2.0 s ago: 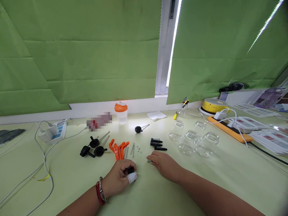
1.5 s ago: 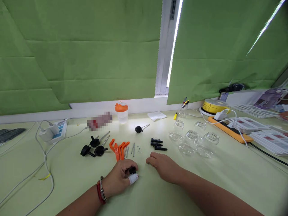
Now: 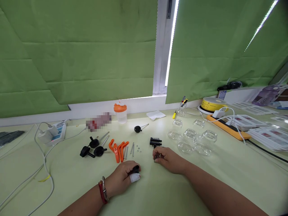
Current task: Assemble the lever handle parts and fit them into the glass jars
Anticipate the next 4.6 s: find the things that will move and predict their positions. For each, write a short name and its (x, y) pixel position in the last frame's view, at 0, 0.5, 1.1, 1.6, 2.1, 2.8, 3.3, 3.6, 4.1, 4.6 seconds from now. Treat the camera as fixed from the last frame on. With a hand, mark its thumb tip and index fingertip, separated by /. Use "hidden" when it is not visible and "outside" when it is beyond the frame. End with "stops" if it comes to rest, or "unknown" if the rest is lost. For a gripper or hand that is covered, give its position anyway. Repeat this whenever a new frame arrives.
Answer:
black plastic lever handle: (135, 170) (135, 170) (135, 170) (138, 172) (140, 173) stops
small metal coil spring: (157, 157) (158, 155) (156, 160) (155, 164) hidden hidden hidden (154, 171) (148, 160) (144, 167)
left hand: (141, 175)/(139, 176) (140, 175)/(140, 176) (140, 175)/(139, 176) (142, 179)/(143, 178) stops
right hand: (157, 160)/(155, 159) (159, 157)/(155, 156) (158, 163)/(157, 170) (149, 163)/(146, 167) (147, 171)/(144, 174) (147, 172)/(143, 174) (148, 167)/(144, 170) (158, 155)/(158, 157) (153, 163)/(146, 160) (147, 170)/(143, 167)

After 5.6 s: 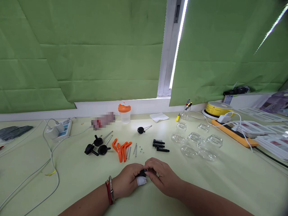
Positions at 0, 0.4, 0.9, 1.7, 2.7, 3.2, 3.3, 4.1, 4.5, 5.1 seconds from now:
black plastic lever handle: (163, 150) (163, 150) (163, 150) (163, 150) (156, 161) (141, 170) stops
small metal coil spring: hidden hidden hidden hidden (159, 149) (160, 152) (159, 152) (152, 158) (156, 157) (161, 155)
left hand: (147, 179)/(150, 178) (147, 178)/(149, 177) (147, 177)/(148, 177) (140, 168)/(142, 170) (133, 164)/(137, 159) (143, 172)/(143, 170) stops
right hand: (149, 172)/(144, 171) (149, 172)/(144, 171) (149, 172)/(145, 173) (150, 171)/(143, 163) (161, 162)/(158, 162) (158, 153)/(155, 153) (160, 152)/(156, 150) (154, 158)/(148, 153) (154, 158)/(146, 159) (161, 158)/(157, 158)

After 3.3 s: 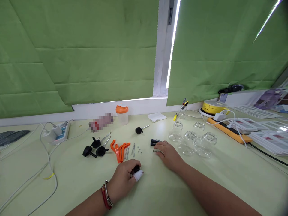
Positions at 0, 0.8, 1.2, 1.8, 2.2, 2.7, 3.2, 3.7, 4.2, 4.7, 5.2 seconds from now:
small metal coil spring: (157, 152) (150, 158) (153, 156) (158, 154) (159, 155) (158, 155) (157, 153) hidden hidden hidden hidden
left hand: (140, 172)/(141, 170) (142, 171)/(143, 170) (141, 172)/(143, 171) (141, 172)/(143, 170) (142, 173)/(144, 170) (142, 173)/(140, 174) (142, 171)/(140, 174) (142, 171)/(140, 175) (142, 172)/(138, 176) (142, 172)/(139, 176) (142, 171)/(141, 175)
right hand: (158, 151)/(153, 150) (152, 157)/(146, 153) (151, 158)/(144, 158) (159, 157)/(155, 158) (158, 157)/(155, 159) (158, 157)/(155, 158) (159, 153)/(155, 151) (158, 156)/(155, 159) (155, 162)/(154, 169) (147, 165)/(143, 167) (146, 167)/(141, 169)

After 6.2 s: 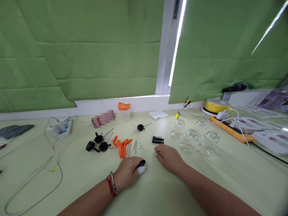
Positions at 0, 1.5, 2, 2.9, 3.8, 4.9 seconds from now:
black plastic lever handle: hidden hidden (127, 166) (127, 171) (137, 167) hidden
black plastic lever handle: (141, 163) (141, 163) (145, 165) (144, 169) (142, 166) (134, 165)
black plastic lever handle: (158, 142) (158, 142) (158, 142) (158, 142) (158, 142) (152, 158)
left hand: (144, 167)/(138, 171) (146, 166)/(146, 169) (130, 166)/(133, 157) (130, 172)/(135, 161) (143, 178)/(146, 154) (134, 176)/(140, 160)
right hand: (158, 154)/(155, 152) (147, 167)/(145, 167) (147, 161)/(146, 160) (146, 167)/(145, 161) (147, 167)/(143, 160) (157, 155)/(154, 155)

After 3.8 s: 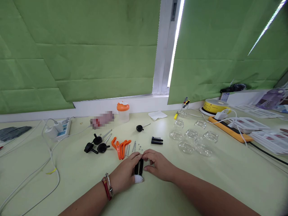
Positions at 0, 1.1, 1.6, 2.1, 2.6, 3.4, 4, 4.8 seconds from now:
black plastic lever handle: (136, 168) hidden hidden hidden (128, 159) stops
black plastic lever handle: (141, 167) (133, 167) hidden hidden hidden (134, 159) stops
black plastic lever handle: (157, 142) (151, 159) (152, 159) (151, 160) (150, 169) (140, 169) stops
small metal coil spring: hidden hidden hidden (155, 145) (153, 148) (152, 151) (151, 153) (152, 158)
left hand: (142, 180)/(145, 155) (133, 178)/(139, 161) (143, 174)/(152, 163) (144, 176)/(152, 171) (143, 175)/(147, 181) (144, 174)/(145, 173) (144, 175)/(145, 175) (144, 175)/(145, 175)
right hand: (146, 168)/(142, 161) (156, 156)/(153, 155) (160, 144)/(155, 143) (158, 145)/(153, 145) (154, 150)/(148, 148) (155, 155)/(148, 152) (155, 153)/(151, 154) (152, 157)/(148, 157)

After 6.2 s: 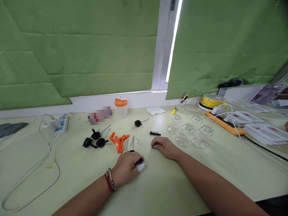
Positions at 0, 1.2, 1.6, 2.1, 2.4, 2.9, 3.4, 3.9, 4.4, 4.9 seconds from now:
black plastic lever handle: (139, 161) (141, 158) (141, 159) (141, 159) (141, 159) (141, 159) (141, 159) (141, 159) (141, 159) (150, 156)
small metal coil spring: (155, 144) hidden hidden hidden hidden (156, 142) (148, 151) hidden hidden hidden
left hand: (143, 165)/(144, 164) (145, 164)/(142, 165) (145, 164)/(143, 164) (145, 164)/(146, 163) (146, 165)/(145, 164) (146, 165)/(143, 165) (145, 164)/(143, 165) (145, 164)/(142, 165) (146, 164)/(143, 161) (131, 169)/(136, 151)
right hand: (156, 146)/(152, 147) (153, 147)/(153, 151) (146, 155)/(142, 157) (144, 156)/(140, 158) (145, 157)/(140, 158) (156, 143)/(154, 142) (149, 151)/(144, 142) (146, 158)/(140, 155) (144, 162)/(141, 160) (149, 151)/(148, 150)

